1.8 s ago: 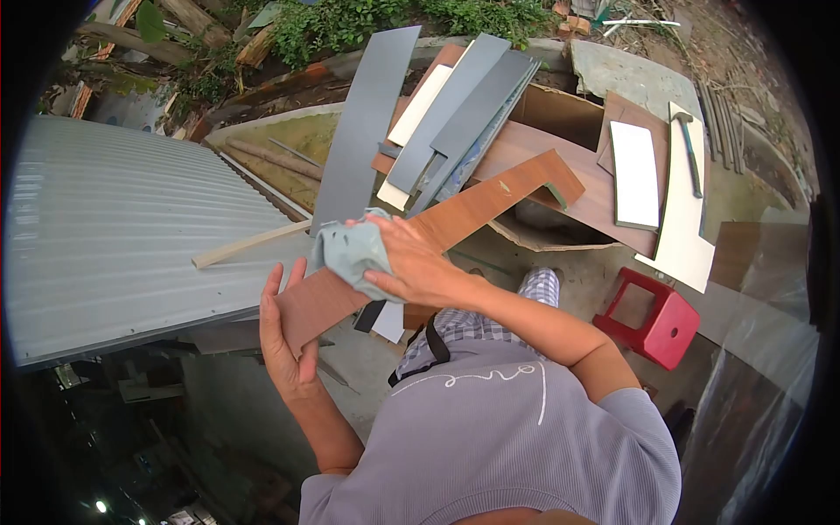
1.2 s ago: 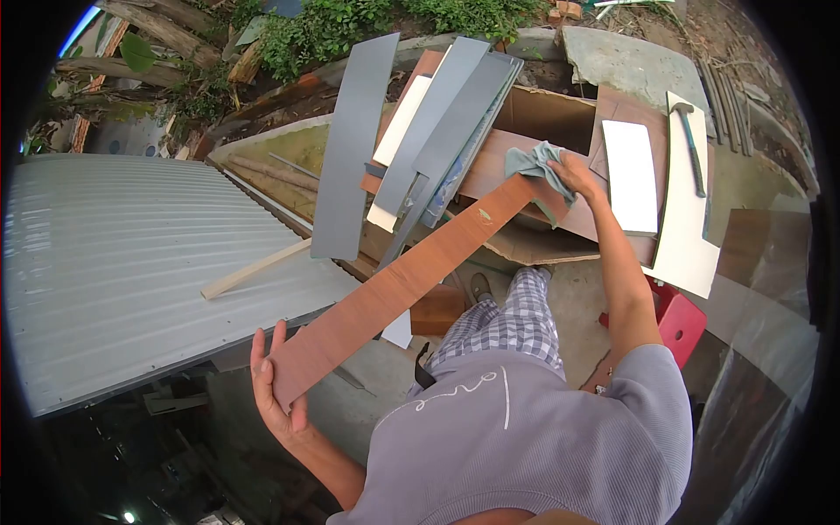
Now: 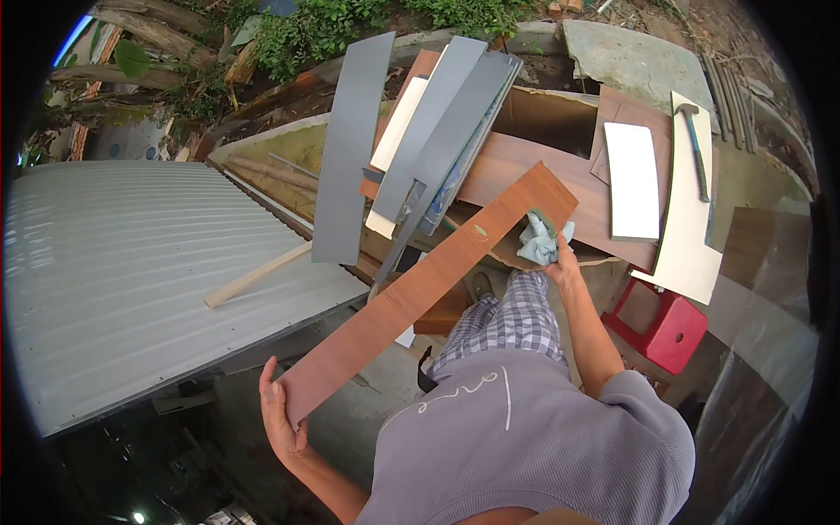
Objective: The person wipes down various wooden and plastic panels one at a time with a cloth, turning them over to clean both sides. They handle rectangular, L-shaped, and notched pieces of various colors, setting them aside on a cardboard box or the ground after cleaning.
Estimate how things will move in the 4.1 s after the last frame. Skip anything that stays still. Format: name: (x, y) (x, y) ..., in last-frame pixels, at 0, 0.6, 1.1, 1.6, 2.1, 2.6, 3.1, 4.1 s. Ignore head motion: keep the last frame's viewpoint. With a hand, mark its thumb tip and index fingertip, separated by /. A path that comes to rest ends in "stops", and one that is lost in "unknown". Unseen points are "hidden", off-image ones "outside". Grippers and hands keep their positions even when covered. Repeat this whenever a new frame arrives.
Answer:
light blue-grey cloth: (541, 240) (437, 324) (400, 181) (406, 172) (492, 295) (615, 302) (648, 198) (657, 186)
long reddish-brown L-shaped panel: (423, 285) (436, 295) (401, 157) (413, 143) (424, 137) (403, 128) stops
white rectangular panel: (633, 181) (633, 181) (633, 181) (633, 181) (633, 181) (633, 181) (628, 174) (611, 201)
left hand: (274, 383)/(272, 361) (308, 406)/(312, 387) (322, 295)/(334, 284) (327, 241)/(340, 234) (338, 240)/(348, 244) (509, 216)/(507, 215) (615, 203)/(606, 211) (601, 225)/(599, 208)
right hand: (561, 230)/(548, 228) (429, 296)/(426, 296) (374, 159)/(388, 170) (391, 155)/(411, 159) (509, 279)/(502, 289) (627, 306)/(621, 302) (652, 207)/(660, 210) (643, 188)/(635, 190)

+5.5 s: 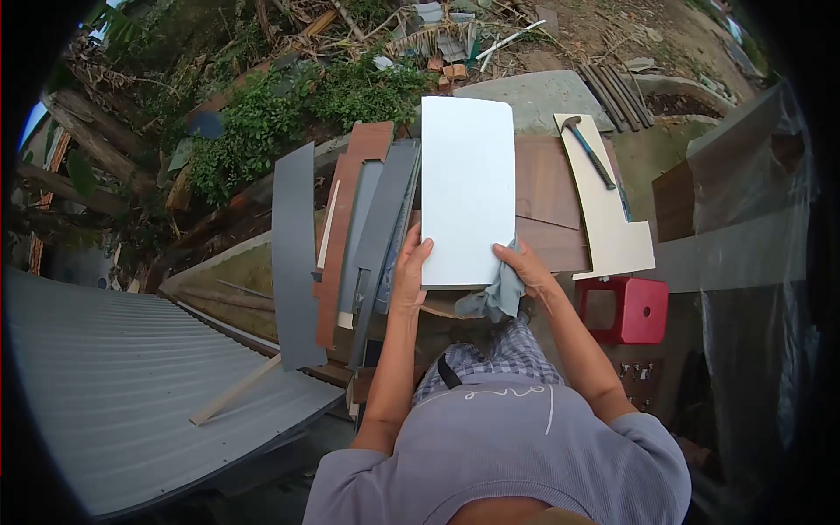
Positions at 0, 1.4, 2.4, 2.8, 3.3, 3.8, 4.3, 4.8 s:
light blue-grey cloth: (496, 297) (456, 269) (507, 303) (537, 324) (541, 327) (561, 315) (556, 231) (543, 238)
white rectangular panel: (467, 192) (436, 248) (379, 251) (355, 221) (361, 218) stops
square wood-grain panel: (545, 181) (545, 181) (545, 181) (545, 181) (545, 181) (545, 181) (537, 191) (530, 198)
left hand: (431, 240)/(431, 218) (397, 245)/(401, 228) (345, 268)/(349, 260) (355, 230)/(363, 227) (368, 232)/(383, 228) (478, 232)/(483, 236) (510, 200)/(503, 201) (502, 210)/(486, 215)
right hand: (495, 245)/(489, 236) (455, 293)/(471, 234) (508, 294)/(513, 289) (542, 316)/(546, 311) (547, 319)/(550, 314) (565, 307)/(566, 305) (562, 227)/(566, 221) (549, 236)/(552, 228)

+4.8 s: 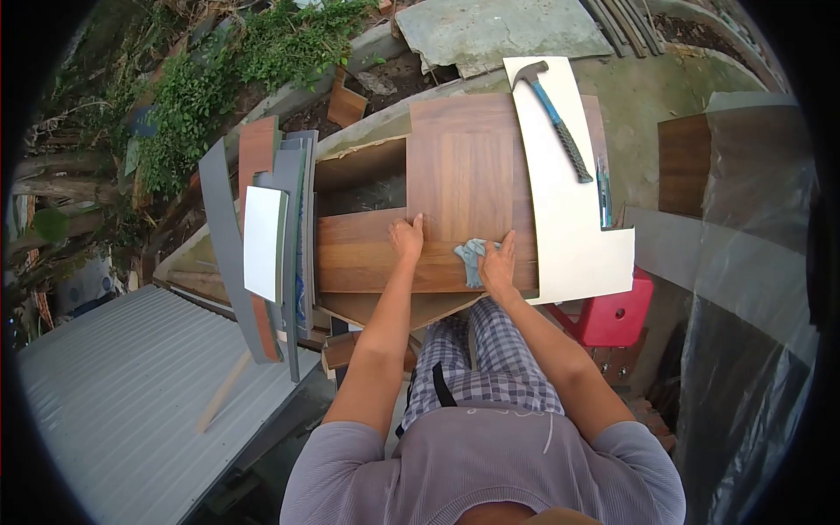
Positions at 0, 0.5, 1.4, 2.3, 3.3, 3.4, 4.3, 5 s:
light blue-grey cloth: (472, 260) (453, 281) (385, 299) (420, 375) (341, 431) (342, 425) (449, 390) (471, 402)
square wood-grain panel: (467, 186) (445, 219) (341, 343) (327, 348) (316, 354) (322, 364) (260, 290) (274, 258)
left hand: (421, 216)/(403, 222) (397, 243)/(407, 240) (301, 380)/(323, 364) (265, 394)/(282, 375) (255, 380)/(276, 357) (257, 386)/(279, 363) (249, 324)/(252, 309) (264, 287)/(274, 278)
right hand: (482, 257)/(489, 244) (459, 284)/(461, 269) (384, 295)/(391, 278) (409, 345)/(402, 318) (299, 419)/(277, 401) (286, 405)/(265, 386) (449, 379)/(455, 375) (480, 390)/(484, 388)

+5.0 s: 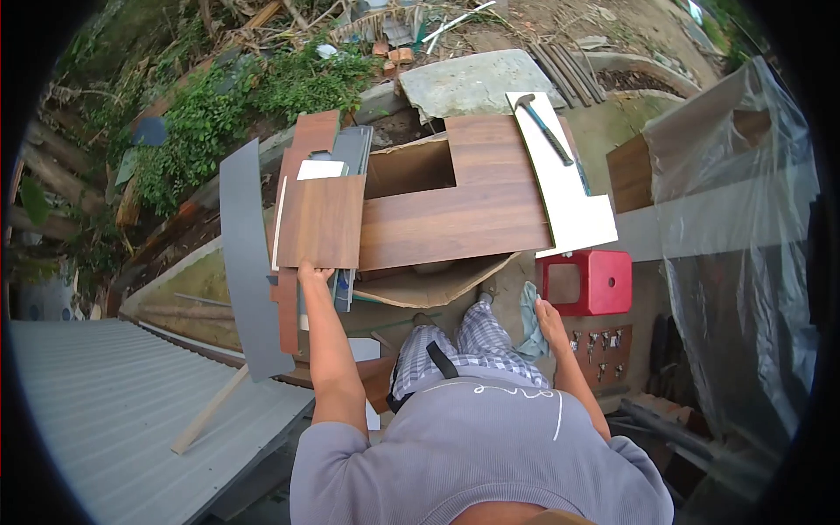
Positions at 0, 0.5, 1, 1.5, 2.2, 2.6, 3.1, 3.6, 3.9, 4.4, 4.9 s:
light blue-grey cloth: (532, 323) (567, 287) (584, 169) (572, 169) (542, 211) (574, 184) (557, 211) (528, 95) (547, 125) (601, 200) (611, 259)
blue-handled claw hammer: (543, 127) (543, 127) (546, 127) (539, 129) (508, 161) (508, 171) stops
left hand: (307, 248)/(315, 246) (387, 256)/(383, 268) (528, 265)/(523, 274) (534, 256)/(532, 261) (530, 252)/(533, 253) (531, 253)/(531, 256) (538, 249)/(534, 257) (536, 249)/(532, 258) (537, 250)/(534, 258) (538, 248)/(536, 257) (560, 258)/(550, 234)
right hand: (540, 299)/(538, 309) (581, 258)/(570, 262) (566, 155)/(575, 144) (558, 158)/(564, 151) (515, 194)/(528, 186) (572, 162)/(574, 160) (565, 222)/(556, 208) (531, 99)/(523, 90) (557, 135)/(546, 125) (607, 215)/(602, 200) (612, 256)/(614, 253)

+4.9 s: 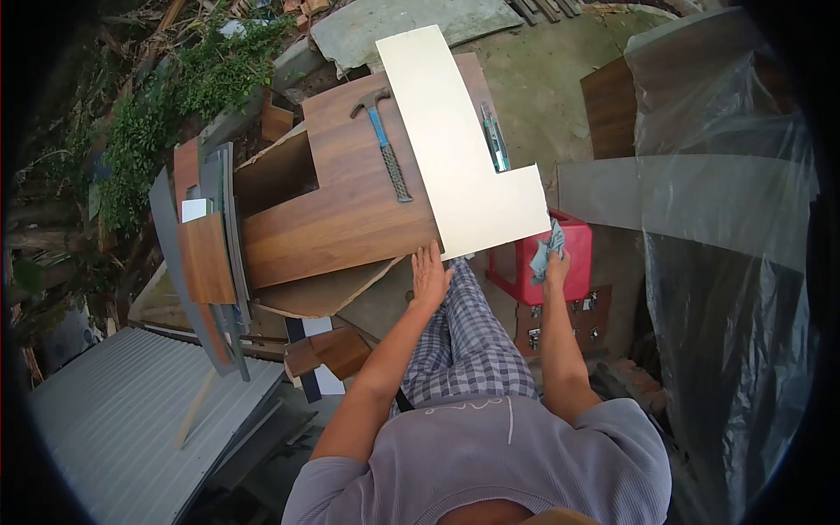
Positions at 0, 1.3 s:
light blue-grey cloth: (547, 251) (230, 396)
cream notched panel: (457, 151) (289, 183)
left hand: (449, 269)/(431, 240) (322, 379)/(269, 357)
right hand: (548, 248)/(554, 240) (95, 396)/(125, 271)

